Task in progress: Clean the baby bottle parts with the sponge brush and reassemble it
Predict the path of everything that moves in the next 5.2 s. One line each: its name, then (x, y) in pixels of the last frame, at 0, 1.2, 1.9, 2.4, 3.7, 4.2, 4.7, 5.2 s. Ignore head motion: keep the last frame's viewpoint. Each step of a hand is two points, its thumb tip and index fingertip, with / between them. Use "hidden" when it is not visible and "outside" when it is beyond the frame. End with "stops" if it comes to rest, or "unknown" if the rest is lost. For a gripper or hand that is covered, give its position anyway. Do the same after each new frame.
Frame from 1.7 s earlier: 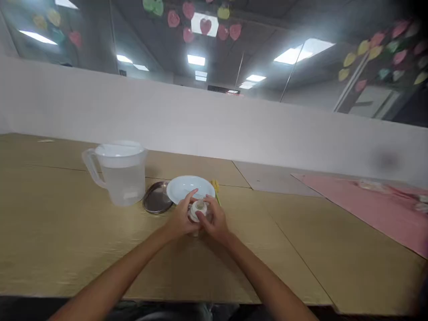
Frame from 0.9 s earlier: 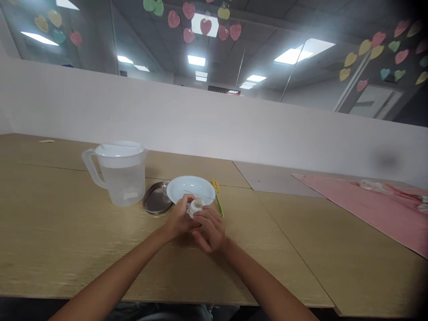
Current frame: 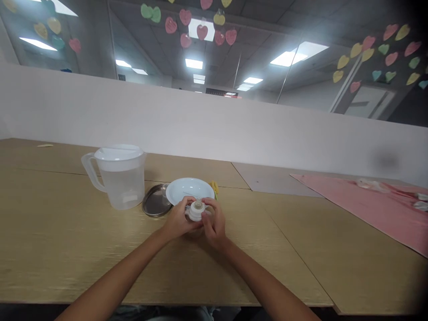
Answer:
clear dome bottle cap: hidden hidden hidden hidden hidden (158, 190) (166, 183) (194, 199)
left hand: (204, 222)/(197, 202) (202, 222)/(194, 188) (202, 222)/(197, 191) (163, 188)/(166, 182) (164, 196)/(162, 183) (159, 192)/(153, 176) (171, 188)/(161, 174) (193, 209)/(190, 197)
right hand: (206, 213)/(205, 203) (197, 213)/(202, 196) (196, 213)/(201, 199) (196, 212)/(200, 202) (196, 214)/(201, 201) (196, 213)/(200, 204) (214, 203)/(213, 201) (209, 210)/(205, 198)

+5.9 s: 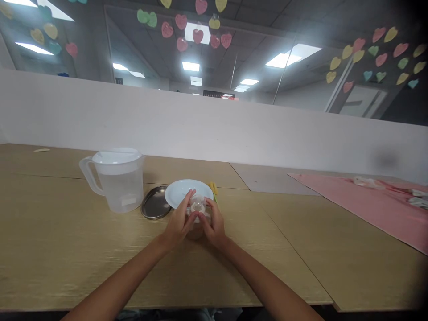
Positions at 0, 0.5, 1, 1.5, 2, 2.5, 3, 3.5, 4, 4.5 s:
clear dome bottle cap: (198, 205) (198, 206) (198, 207) (202, 205) (207, 202) (207, 195) (203, 198) (202, 200) hidden hidden
left hand: (196, 212)/(193, 190) (195, 213)/(194, 195) (198, 219)/(191, 193) (200, 223)/(199, 208) (202, 223)/(198, 204) (202, 221)/(197, 202) (201, 221)/(197, 201) (202, 220)/(198, 202) (200, 223)/(197, 201) (203, 225)/(198, 200)
right hand: (201, 213)/(203, 199) (202, 215)/(203, 201) (204, 213)/(204, 200) (199, 208)/(203, 196) (205, 209)/(211, 193) (211, 196)/(212, 186) (211, 198)/(206, 191) (209, 198)/(204, 198) (192, 215)/(198, 206) (201, 219)/(197, 200)

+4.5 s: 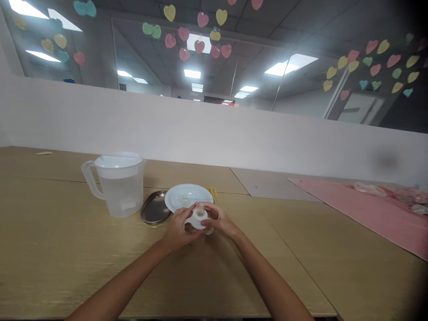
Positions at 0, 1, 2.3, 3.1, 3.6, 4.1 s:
white bottle collar ring: (200, 214) (204, 216) (225, 199) (217, 196) (209, 200) (204, 205)
silicone nipple with straw: (201, 210) (206, 213) (224, 210) (218, 199) (211, 201) (209, 203)
right hand: (201, 224)/(196, 205) (213, 210)/(205, 203) (217, 206)/(229, 192) (214, 198)/(217, 189) (208, 201)/(206, 201) (207, 203)/(201, 207)

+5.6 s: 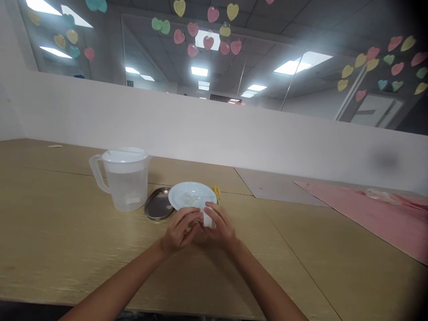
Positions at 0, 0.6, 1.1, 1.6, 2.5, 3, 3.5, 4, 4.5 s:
white bottle collar ring: (208, 216) (204, 222) (203, 226) (206, 222) (229, 197) (210, 206) stops
silicone nipple with straw: hidden hidden hidden hidden (178, 195) (188, 201) (188, 201) (188, 201) hidden
translucent plastic pitcher: (127, 179) (127, 179) (127, 179) (127, 179) (127, 179) (127, 179) (127, 177) (153, 174) (160, 176)
left hand: (195, 223)/(201, 214) (194, 223)/(199, 219) (192, 223)/(200, 220) (191, 219)/(199, 217) (180, 198)/(181, 192) (162, 191)/(156, 180) (147, 186)/(106, 180) (158, 191)/(140, 173) (162, 192)/(149, 174)
right hand: (203, 221)/(203, 210) (201, 228)/(199, 217) (202, 228)/(197, 221) (201, 225)/(200, 214) (219, 196)/(226, 189) (206, 202)/(207, 202) (205, 203)/(207, 206) stops

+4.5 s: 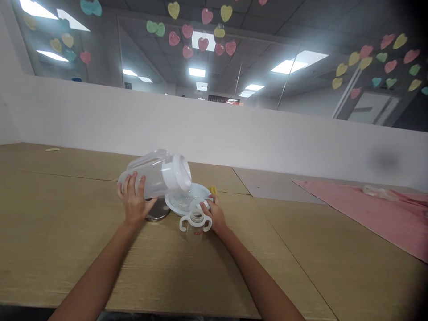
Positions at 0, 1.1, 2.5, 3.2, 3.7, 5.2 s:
white bottle collar ring: (203, 206) (192, 205) stops
silicone nipple with straw: hidden hidden hidden hidden (175, 197) (171, 185)
translucent plastic pitcher: (156, 177) (134, 167) (124, 179) stops
yellow sponge brush with green handle: (213, 192) (213, 192) (222, 194) (228, 191) (188, 187) (187, 200)
left hand: (158, 192)/(145, 175) (151, 187)/(112, 176) (178, 200)/(189, 204) (187, 199)/(190, 201) (182, 194)/(184, 198) (170, 189)/(174, 191)
right hand: (202, 202)/(202, 205) (206, 202)/(205, 198) (222, 200)/(220, 203) (226, 199)/(226, 199) (212, 204)/(207, 196) (209, 210)/(203, 204)

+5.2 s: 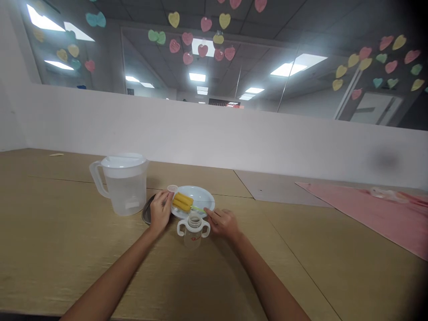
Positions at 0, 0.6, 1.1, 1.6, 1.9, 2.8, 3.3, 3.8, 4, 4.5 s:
silicone nipple with straw: (172, 189) (151, 186) (158, 197) (153, 206) stops
yellow sponge brush with green handle: (188, 204) (190, 202) (196, 193) (198, 191) (199, 191) (199, 192) (190, 203) stops
left hand: (171, 193)/(175, 195) (154, 186)/(154, 188) (162, 194)/(161, 194) (185, 206)/(185, 205) (182, 199)/(181, 193) (177, 205)/(176, 189) (163, 196)/(167, 188) (174, 201)/(178, 192) (176, 205)/(180, 192) (172, 204)/(172, 192)
right hand: (210, 215)/(204, 208) (210, 214)/(205, 208) (215, 209)/(211, 204) (216, 208)/(212, 204) (217, 207)/(213, 203) (216, 208)/(213, 205) (212, 214)/(210, 212) stops

